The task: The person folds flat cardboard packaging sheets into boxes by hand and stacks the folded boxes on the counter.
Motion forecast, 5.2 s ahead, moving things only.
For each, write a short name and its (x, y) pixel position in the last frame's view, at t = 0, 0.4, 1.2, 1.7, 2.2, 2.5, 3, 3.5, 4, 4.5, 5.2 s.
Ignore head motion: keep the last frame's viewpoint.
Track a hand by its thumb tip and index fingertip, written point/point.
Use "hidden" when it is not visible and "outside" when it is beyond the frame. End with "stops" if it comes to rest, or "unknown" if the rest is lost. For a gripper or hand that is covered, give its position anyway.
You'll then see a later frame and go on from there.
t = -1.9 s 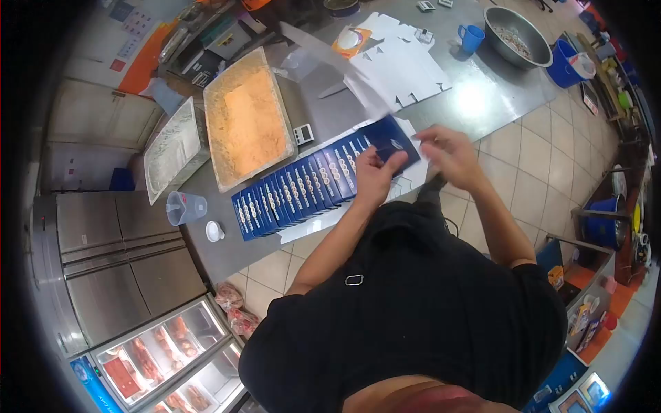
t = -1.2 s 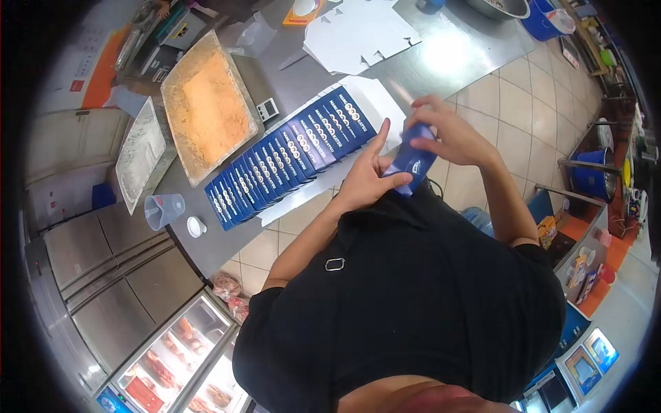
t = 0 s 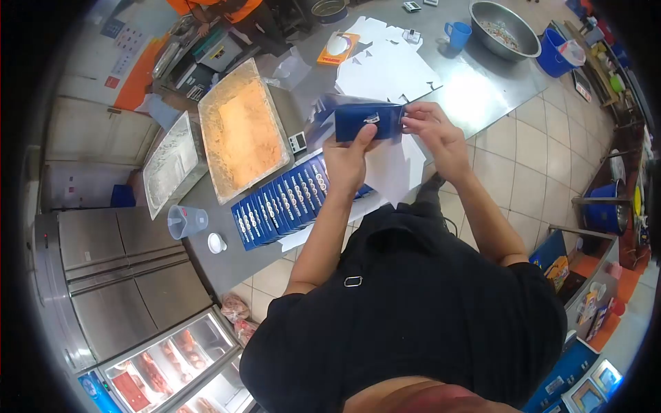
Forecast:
blue and white cardboard box: (370, 134) (383, 147) (395, 152) (393, 158) (401, 151) (415, 122) (408, 143) (397, 141) (397, 140) (396, 141) (391, 140)
left hand: (369, 125)/(361, 114) (375, 129)/(371, 121) (391, 168)/(395, 130) (391, 172)/(395, 127) (375, 171)/(383, 154) (385, 131)/(381, 111) (364, 135)/(354, 125) (367, 137)/(361, 129) (369, 139)/(361, 130) (371, 138)/(363, 127) (371, 139)/(368, 125)
right hand: (425, 137)/(413, 115) (400, 164)/(393, 139) (412, 155)/(408, 133) (414, 167)/(398, 148) (449, 123)/(420, 126) (436, 137)/(434, 119) (410, 156)/(416, 161) (399, 168)/(401, 165) (400, 175)/(404, 169) (405, 180)/(405, 170) (401, 182)/(397, 177)

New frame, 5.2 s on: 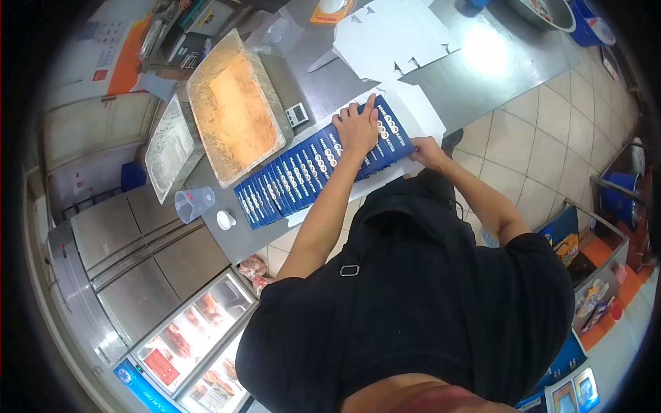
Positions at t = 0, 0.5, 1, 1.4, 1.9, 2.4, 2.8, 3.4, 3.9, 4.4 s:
blue and white cardboard box: (393, 39) (393, 39) (386, 30) (321, 96) (288, 243) (304, 250) (427, 271) (443, 271) (420, 248) (348, 293)
left hand: (375, 112)/(371, 96) (375, 113)/(372, 96) (374, 115)/(367, 99) (283, 93)/(325, 73) (323, 119)/(319, 108) (370, 140)/(358, 121) (435, 219)/(440, 198) (436, 207)/(421, 148) (405, 151)/(395, 130) (374, 130)/(348, 104)
right hand: (410, 155)/(405, 150) (421, 51)/(427, 39) (425, 27)/(436, 22) (413, 82)/(398, 79) (406, 124)/(378, 107) (379, 156)/(380, 104) (448, 184)/(441, 157) (452, 228)/(440, 195) (486, 133)/(515, 75) (434, 162)/(422, 138)

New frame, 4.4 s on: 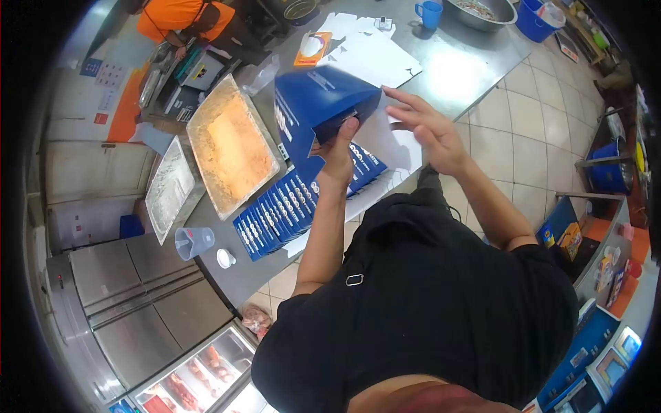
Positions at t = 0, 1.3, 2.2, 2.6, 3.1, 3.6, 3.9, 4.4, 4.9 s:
blue and white cardboard box: (336, 114) (360, 130) (383, 136) (386, 133) (386, 124) (395, 112) (400, 108) (386, 131) (387, 132)
left hand: (354, 123)/(331, 106) (356, 127)/(356, 112) (379, 155)/(380, 116) (376, 152)/(380, 131) (355, 138)/(358, 127) (380, 128)/(372, 113) (378, 118)/(364, 94) (360, 130)/(351, 122) (362, 130)/(355, 120)
right hand: (405, 129)/(390, 111) (377, 147)/(386, 129) (406, 136)/(398, 122) (437, 82)/(431, 70) (432, 124)/(414, 115) (427, 128)/(419, 100) (419, 128)/(422, 110) (391, 150)/(402, 145) (395, 160)/(400, 152)

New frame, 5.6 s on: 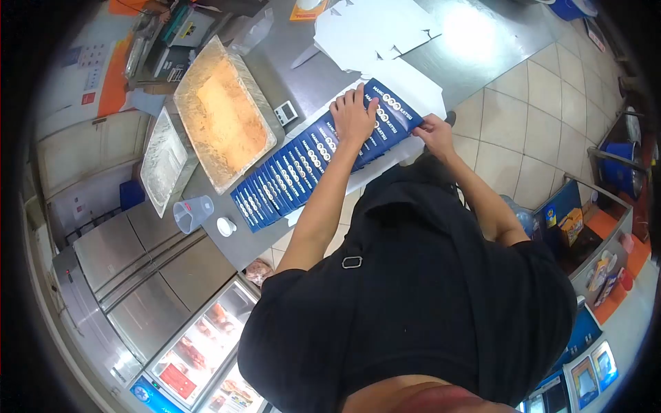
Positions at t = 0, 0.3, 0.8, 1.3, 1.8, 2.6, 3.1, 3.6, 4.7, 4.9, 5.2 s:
blue and white cardboard box: (374, 29) (374, 29) (374, 29) (374, 29) (374, 29) (339, 61) (320, 103) (320, 116) (430, 169) (427, 158) (412, 97)
left hand: (375, 101)/(360, 85) (375, 100)/(365, 83) (376, 101)/(370, 82) (374, 102)/(366, 82) (366, 101)/(360, 85) (303, 84)/(324, 70) (325, 97)/(323, 88) (345, 107)/(340, 94) (430, 189)/(402, 128) (430, 183)/(398, 117) (299, 168)/(348, 158)
right hand: (414, 129)/(416, 123) (411, 137)/(409, 128) (415, 135)/(415, 128) (409, 141)/(409, 133) (403, 36)/(413, 22) (401, 42)/(381, 41) (398, 90)/(386, 76) (389, 135)/(369, 101) (444, 160)/(433, 137) (445, 185)/(421, 155) (489, 84)/(474, 43)

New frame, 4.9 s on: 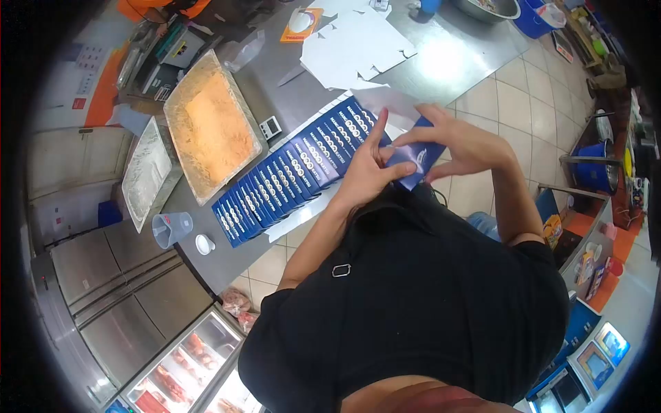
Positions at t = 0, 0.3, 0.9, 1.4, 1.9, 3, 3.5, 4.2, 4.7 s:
blue and white cardboard box: (411, 142) (398, 80) (299, 104) (335, 111) (351, 125) (374, 124) (382, 119) (412, 85) (383, 111)
left hand: (415, 168)/(381, 115) (294, 149)/(339, 143) (327, 102)/(305, 86) (333, 98)/(331, 94) (328, 92)/(318, 82) (365, 140)/(366, 84) (360, 137)/(369, 98) (345, 93)/(348, 77) (350, 104)/(347, 96)
right hand: (428, 170)/(405, 142) (459, 71)/(445, 43) (386, 100)/(373, 84) (365, 123)/(363, 88) (375, 149)/(366, 121) (397, 138)/(387, 114) (415, 92)/(401, 69) (433, 104)/(430, 82) (385, 128)/(397, 125)

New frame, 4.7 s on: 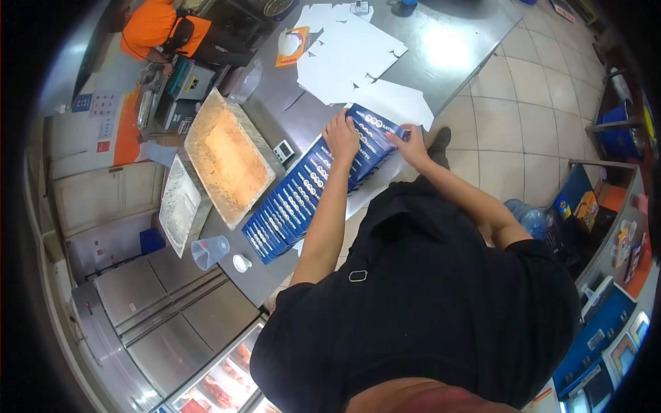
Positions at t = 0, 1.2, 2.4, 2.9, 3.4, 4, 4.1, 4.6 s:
blue and white cardboard box: (349, 57) (349, 57) (349, 57) (349, 57) (349, 57) (311, 66) (328, 91) (303, 130)
left hand: (350, 118)/(346, 110) (360, 118)/(347, 110) (361, 115)/(347, 107) (360, 118)/(348, 107) (362, 121)/(350, 109) (283, 116)/(312, 97) (264, 114)/(296, 97) (300, 128)/(296, 120)
right hand: (388, 135)/(402, 128) (403, 148)/(402, 136) (403, 150)/(400, 145) (381, 57)/(384, 43) (378, 45)/(391, 35) (369, 53)/(356, 45) (377, 68)/(357, 70) (380, 102)/(366, 87)

